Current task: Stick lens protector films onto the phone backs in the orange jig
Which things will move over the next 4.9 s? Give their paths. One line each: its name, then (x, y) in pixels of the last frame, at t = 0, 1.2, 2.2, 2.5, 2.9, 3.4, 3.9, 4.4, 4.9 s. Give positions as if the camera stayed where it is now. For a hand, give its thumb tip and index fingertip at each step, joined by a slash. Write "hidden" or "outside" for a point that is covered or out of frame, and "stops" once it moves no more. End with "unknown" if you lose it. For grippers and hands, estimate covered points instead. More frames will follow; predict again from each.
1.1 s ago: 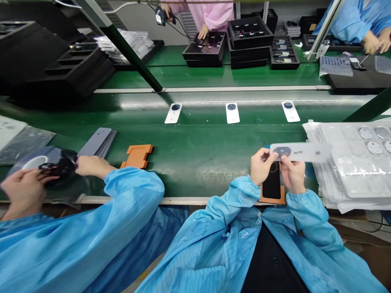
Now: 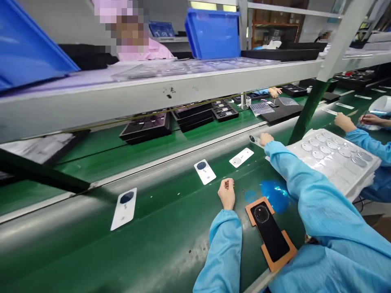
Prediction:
white phone back cover: (256, 141) (234, 181) (219, 211) (226, 207) (259, 200) (265, 196) (250, 197) (262, 198) (239, 203)
blue backing film: hidden hidden hidden hidden hidden hidden (271, 184) (275, 188) (278, 192)
left hand: (231, 178)/(231, 179) (238, 181)/(235, 179) (228, 207)/(223, 204) (239, 206)/(235, 205) (263, 203)/(261, 193) (268, 204)/(263, 192) (249, 202)/(246, 195) (268, 207)/(263, 196) (237, 206)/(235, 199)

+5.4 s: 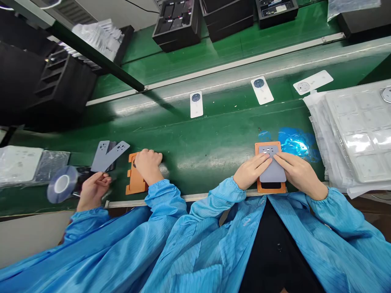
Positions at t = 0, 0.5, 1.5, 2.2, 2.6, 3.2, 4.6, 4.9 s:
white phone back cover: (271, 164) (271, 165) (271, 167) (306, 151) (306, 139) (272, 94) stops
white phone back cover: (261, 90) (261, 90) (261, 90) (261, 90) (261, 90) (273, 81) (257, 105) (246, 132)
left hand: (263, 169)/(273, 161) (260, 164)/(266, 159) (263, 172)/(267, 161) (275, 166)/(274, 158) (272, 152)/(265, 153) (235, 111)/(236, 113) (264, 118)/(263, 117) (254, 136)/(254, 135)
right hand: (284, 165)/(273, 158) (282, 164)/(271, 158) (280, 170)/(271, 157) (303, 160)/(306, 156) (279, 150)/(286, 146) (269, 98)/(277, 91) (388, 103)/outside outside/(388, 93)

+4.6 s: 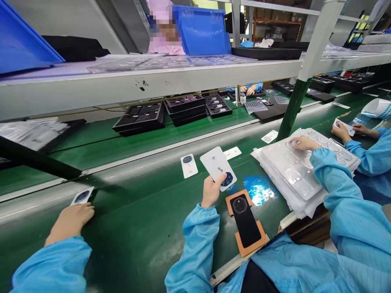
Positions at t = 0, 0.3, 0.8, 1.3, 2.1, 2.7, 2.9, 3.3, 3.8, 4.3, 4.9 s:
white phone back cover: (218, 168) (216, 189) (203, 199) (206, 201) (232, 198) (239, 194) (241, 195) (216, 200) (249, 214) (251, 218) (248, 214)
round lens protector: (292, 144) (291, 144) (239, 205) (239, 205) (238, 205) (238, 205) (238, 205) (238, 205) hidden hidden hidden
left hand: (227, 174)/(227, 173) (223, 191)/(223, 190) (210, 203)/(212, 203) (216, 201)/(215, 204) (234, 198)/(237, 192) (239, 200)/(240, 190) (241, 199)/(241, 190) (218, 202)/(218, 196) (241, 221)/(246, 209) (240, 219)/(242, 212) (240, 230)/(243, 215)
right hand: (293, 147)/(292, 142) (289, 145)/(288, 143) (244, 207)/(238, 206) (242, 212)/(239, 207) (241, 193)/(240, 197) (242, 192)/(240, 194) (242, 191)/(241, 194) (267, 182)/(270, 187) (255, 212)/(246, 209) (253, 213)/(242, 204) (258, 216)/(245, 210)

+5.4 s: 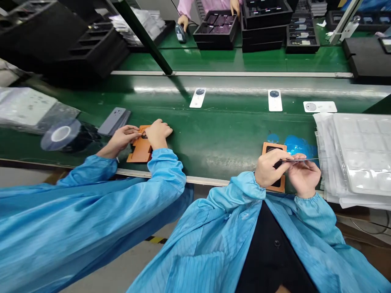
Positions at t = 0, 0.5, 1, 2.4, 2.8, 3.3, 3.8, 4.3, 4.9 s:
white phone back cover: (304, 159) (298, 144) (262, 104) stops
white phone back cover: (275, 100) (275, 100) (275, 100) (252, 108) (239, 115) (230, 129) (229, 133) (239, 137) (267, 145)
round lens protector: hidden hidden hidden outside outside (291, 156) (273, 153) (273, 152) (280, 149)
left hand: (294, 163)/(293, 162) (276, 136)/(271, 138) (243, 98)/(236, 97) (257, 116)/(254, 115) (238, 120)/(237, 118) (232, 131)/(230, 127) (234, 138)/(231, 136) (251, 142)/(245, 139) (269, 149)/(271, 145)
right hand: (305, 161)/(307, 159) (294, 148)/(295, 147) (277, 110)/(282, 112) outside outside (294, 159)/(288, 155) (272, 163)/(269, 158) (270, 158)/(270, 160) (278, 147)/(275, 149)

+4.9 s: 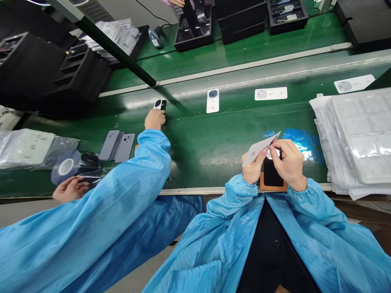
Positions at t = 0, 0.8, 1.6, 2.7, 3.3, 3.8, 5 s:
white phone back cover: (261, 148) (266, 148) (274, 161) (273, 165) (274, 164) (305, 154) (289, 89)
white phone back cover: (213, 100) (213, 100) (213, 100) (213, 100) (213, 100) (213, 100) (242, 93)
left hand: (264, 151)/(266, 145) (268, 156)/(269, 146) (270, 164)/(277, 156) (264, 169)/(270, 161) (264, 173)/(271, 159) (287, 162)/(285, 161) (244, 105)/(238, 100)
right hand: (273, 147)/(271, 149) (274, 145)/(270, 146) (309, 155)/(303, 148) (284, 169)/(274, 157) (287, 172)/(274, 162) (310, 154)/(301, 152) (254, 101)/(258, 105)

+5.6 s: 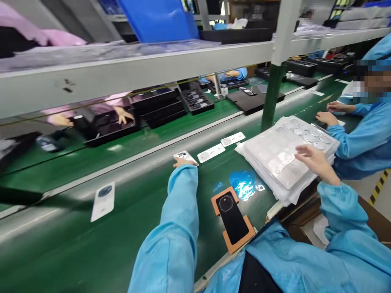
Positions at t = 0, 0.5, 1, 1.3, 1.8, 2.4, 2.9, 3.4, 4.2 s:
white phone back cover: (177, 164) (176, 163) (187, 206) (181, 218) (196, 207) (207, 203) (213, 199) (196, 200) (229, 211)
round lens protector: hidden (320, 144) (240, 194) (228, 200) (226, 202) (223, 204) (223, 204) (223, 204) hidden
right hand: (295, 154)/(297, 150) (319, 134)/(332, 142) (243, 192)/(241, 191) (231, 209)/(227, 209) (223, 206)/(220, 205) (221, 194)/(221, 195) (222, 191)/(221, 192) (248, 174)/(252, 177) (241, 205)/(230, 205)

